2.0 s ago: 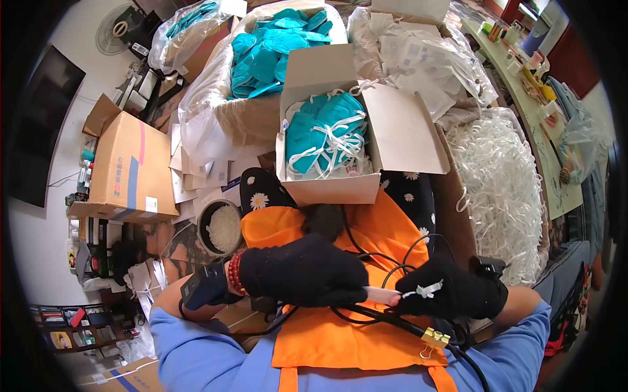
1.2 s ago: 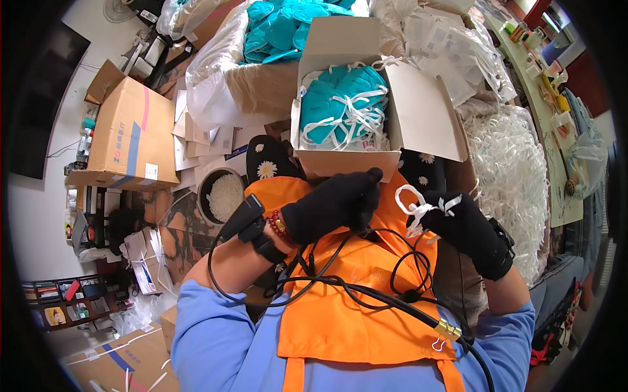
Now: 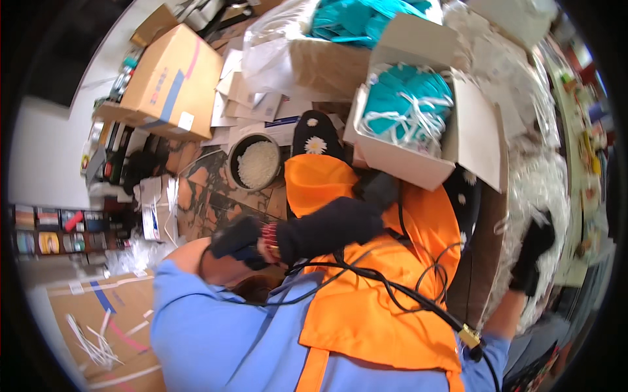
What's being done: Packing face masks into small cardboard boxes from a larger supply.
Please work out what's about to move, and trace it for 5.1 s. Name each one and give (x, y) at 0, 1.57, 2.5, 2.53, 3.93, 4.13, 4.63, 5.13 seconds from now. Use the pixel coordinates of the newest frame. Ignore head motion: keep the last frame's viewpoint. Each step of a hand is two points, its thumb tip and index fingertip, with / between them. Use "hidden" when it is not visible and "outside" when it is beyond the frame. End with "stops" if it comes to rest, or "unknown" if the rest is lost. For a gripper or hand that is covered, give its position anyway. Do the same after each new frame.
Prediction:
stack of teal face masks: (408, 101) (412, 103) (424, 100) (426, 99) (430, 70) (434, 79) (446, 92) (500, 69)
left hand: (367, 226)/(370, 227) (383, 110)/(390, 93) (438, 113)/(445, 90) (441, 113)/(448, 87) (425, 82)/(425, 99) (430, 95)/(427, 101) (429, 109)/(418, 58) (424, 135)/(414, 103)
right hand: (535, 217)/(536, 212) (472, 96)/(474, 96) (442, 113)/(444, 92) (442, 119)/(443, 97) (446, 122)/(436, 122) (473, 115)/(460, 124) (475, 103)/(467, 107) (527, 93)/(518, 100)

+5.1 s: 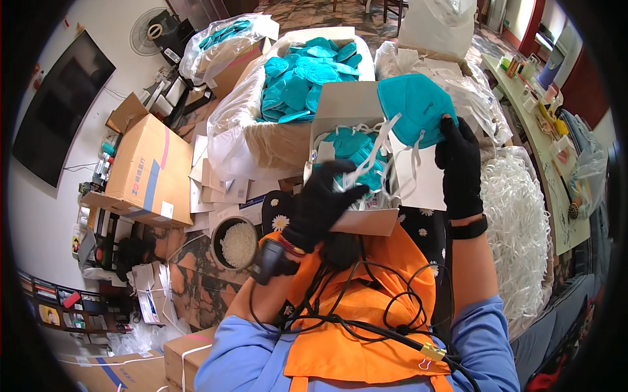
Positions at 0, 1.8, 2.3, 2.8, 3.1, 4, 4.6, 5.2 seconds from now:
stack of teal face masks: (416, 108) (407, 208) (399, 181) (379, 153) (371, 158) (370, 122) hidden hidden
bunch of white elastic straps: hidden hidden hidden (392, 212) (382, 227) (440, 178) (402, 191) (418, 177)
left hand: (364, 192)/(350, 167) (408, 231)/(413, 223) (389, 200)/(407, 218) (382, 175)/(378, 167) (368, 180)/(372, 172) (379, 151)/(386, 138) (375, 124)/(403, 142) (398, 189)/(412, 198)
right hand: (446, 118)/(440, 128) (475, 151)/(475, 138) (410, 182)/(393, 176) (397, 179)/(394, 181) (390, 199)/(378, 201) (457, 164)/(452, 162) (410, 170)/(403, 181) (441, 132)/(432, 148)

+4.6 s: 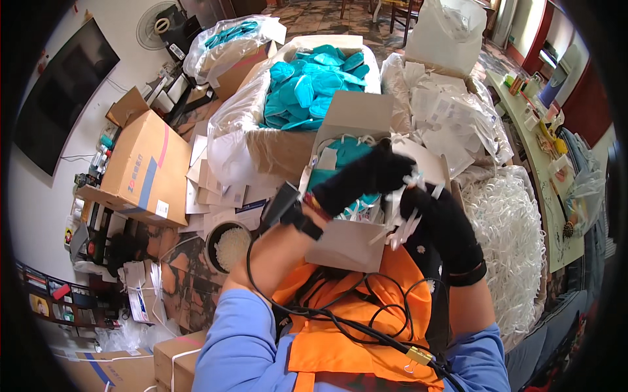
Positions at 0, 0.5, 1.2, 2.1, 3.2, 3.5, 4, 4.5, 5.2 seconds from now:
bunch of white elastic straps: (405, 211) (421, 197) (426, 204) (425, 202) (401, 208) (400, 206) (406, 210) (420, 207) (416, 203)
left hand: (380, 140)/(406, 158) (401, 208)/(413, 217) (407, 222)/(417, 227) (396, 230)/(401, 236) (396, 209)/(405, 211) (401, 223)/(405, 224) (408, 235)/(412, 236) (404, 232)/(403, 241) (407, 234)/(411, 219)
right hand: (415, 190)/(407, 200) (447, 153)/(437, 168) (449, 153)/(438, 165) (454, 159)/(441, 160) (415, 210)/(407, 196) (413, 204)/(402, 197) (422, 196)/(408, 188) (451, 183)/(424, 177) (425, 187)/(410, 179)

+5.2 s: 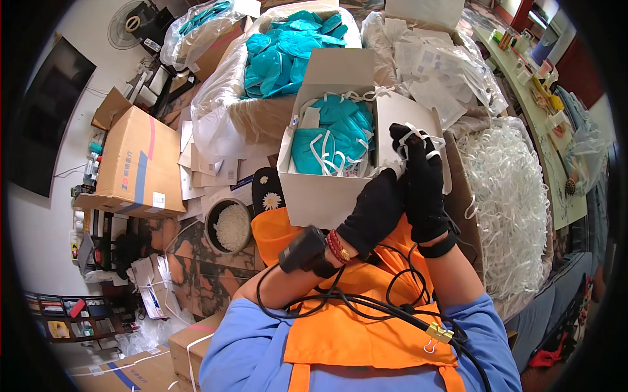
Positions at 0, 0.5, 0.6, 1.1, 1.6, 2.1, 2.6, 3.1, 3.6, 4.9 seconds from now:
bunch of white elastic straps: (408, 155) (418, 168) (419, 174) (403, 187) (383, 228) (382, 231) (406, 264) (404, 276) (406, 259) (490, 239)
left hand: (402, 188)/(405, 173) (404, 197)/(404, 199) (398, 199)/(398, 206) (401, 211)/(400, 207) (379, 236)/(384, 231) (372, 237)/(370, 228) (394, 253)/(388, 251) (398, 272)/(393, 277) (404, 251)/(403, 254) (229, 230)/(230, 225)
right hand: (416, 136)/(399, 129) (445, 135)/(423, 131) (459, 133)/(441, 129) (438, 157)/(453, 114) (388, 227)/(388, 213) (378, 241)/(375, 238) (402, 239)/(399, 261) (400, 271)/(397, 269) (409, 232)/(388, 239) (513, 188)/(505, 205)

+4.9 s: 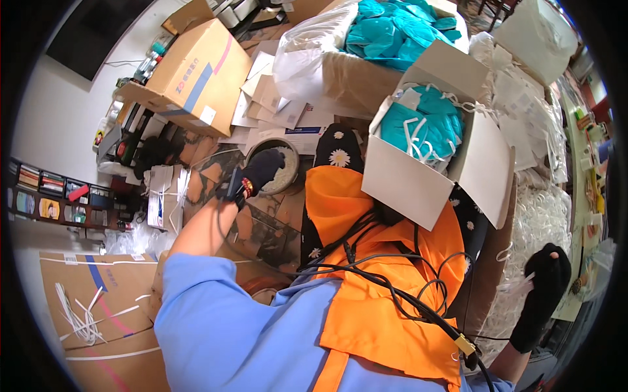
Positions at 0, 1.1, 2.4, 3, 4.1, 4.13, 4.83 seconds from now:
small white cardboard box: (422, 127) (438, 131) (464, 128) stops
stack of teal face masks: (411, 134) (411, 134) (460, 123) (449, 116) (471, 79) (468, 80) (444, 115)
clear plastic mask wrapper: hidden hidden (490, 114) (537, 127) hidden hidden hidden
left hand: (277, 168)/(280, 163) (431, 188)/(432, 182) (451, 131)/(440, 107) (431, 118)/(427, 108) (455, 77)/(449, 62) (451, 74)/(446, 62) (445, 129)/(442, 138)
right hand: (556, 251)/(542, 262) (549, 233)/(555, 231) (480, 136)/(474, 129) (527, 131)/(521, 125) (481, 106)/(468, 108) (476, 112)/(464, 117) (487, 140)/(477, 148)

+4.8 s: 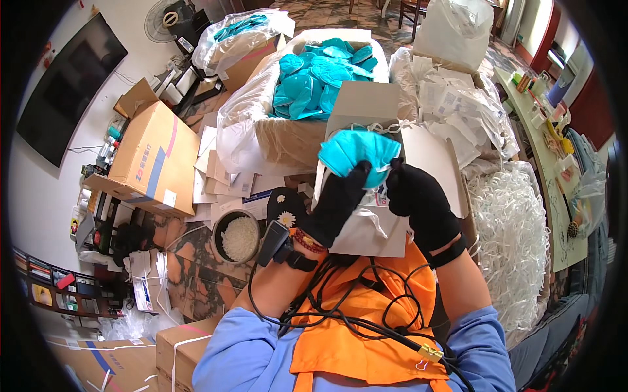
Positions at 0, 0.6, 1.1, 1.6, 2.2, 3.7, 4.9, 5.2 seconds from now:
stack of teal face masks: (359, 155) (427, 245) (429, 189) (382, 154) (374, 171) hidden hidden hidden
bunch of white elastic straps: hidden hidden hidden (389, 215) (401, 205) (429, 182) (427, 186) (409, 216)
left hand: (366, 166)/(368, 174) (420, 254)/(425, 244) (405, 216)/(425, 208) (389, 175)/(387, 178) (383, 185)/(383, 194) (418, 204)/(425, 204) (403, 224)/(409, 210) (390, 216)/(407, 202)
right hand: (404, 162)/(396, 174) (466, 146)/(472, 134) (427, 182)/(407, 167) (409, 160)/(414, 168) (425, 175)/(409, 165) (443, 158)/(438, 135) (425, 164)/(415, 174) (404, 231)/(404, 221)

